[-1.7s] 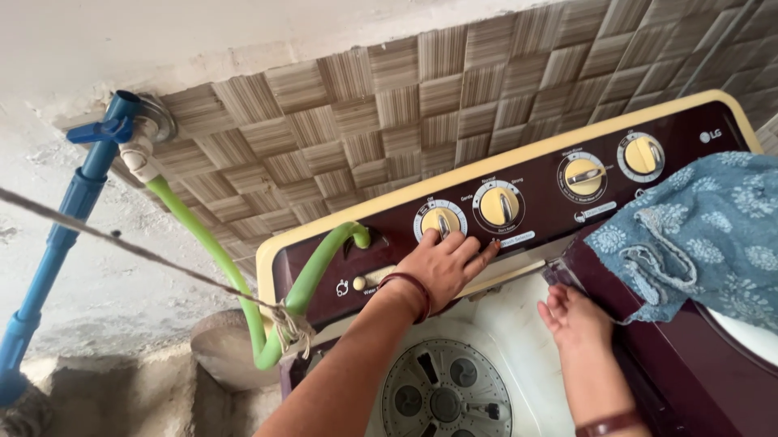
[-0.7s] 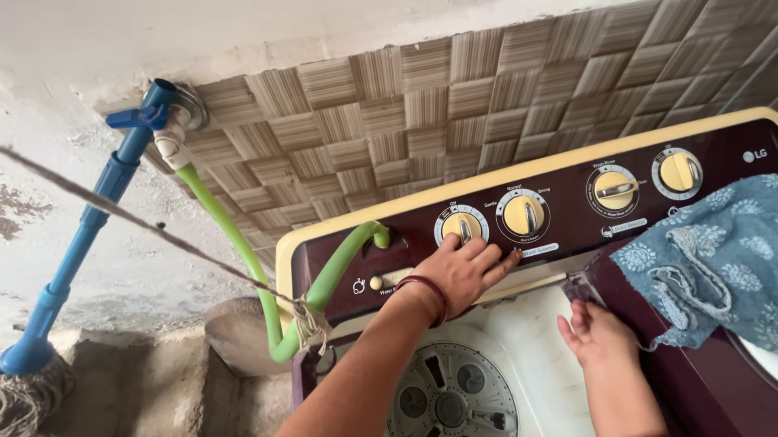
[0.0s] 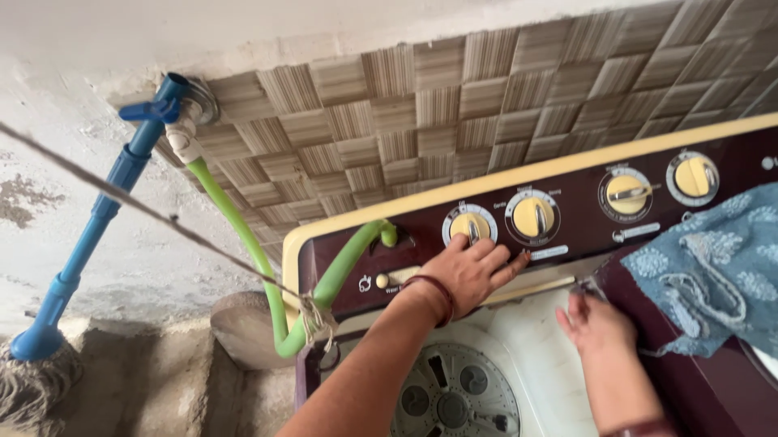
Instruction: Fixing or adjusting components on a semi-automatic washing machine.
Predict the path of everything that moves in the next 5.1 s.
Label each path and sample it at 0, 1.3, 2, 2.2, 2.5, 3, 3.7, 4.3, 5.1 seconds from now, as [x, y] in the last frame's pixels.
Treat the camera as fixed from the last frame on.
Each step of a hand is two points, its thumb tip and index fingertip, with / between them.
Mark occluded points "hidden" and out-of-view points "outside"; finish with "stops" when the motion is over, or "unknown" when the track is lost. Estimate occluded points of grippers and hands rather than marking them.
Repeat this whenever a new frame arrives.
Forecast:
right hand: [584, 295]/[577, 293] [576, 296]/[569, 293] [583, 301]/[576, 299] [579, 298]/[577, 301] [578, 296]/[577, 297] [579, 293]/[579, 297] [579, 293]/[579, 297] [578, 298]/[578, 300] [585, 317]/[589, 305]

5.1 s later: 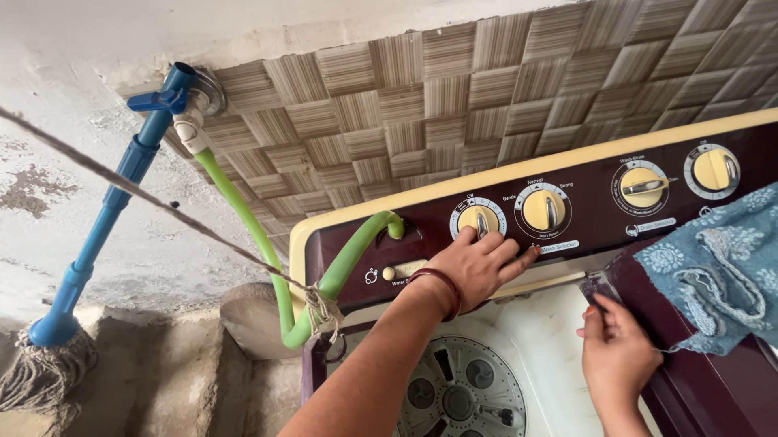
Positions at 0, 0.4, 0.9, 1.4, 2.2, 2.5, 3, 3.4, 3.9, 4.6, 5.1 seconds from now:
right hand: [593, 312]/[597, 300] [595, 301]/[598, 299] [598, 303]/[599, 302] [598, 300]/[600, 289] [603, 303]/[607, 291] [604, 301]/[606, 287] [602, 299]/[603, 298] [604, 303]/[605, 298] [603, 299]/[603, 299] [606, 315]/[603, 306] [606, 303]/[609, 304]

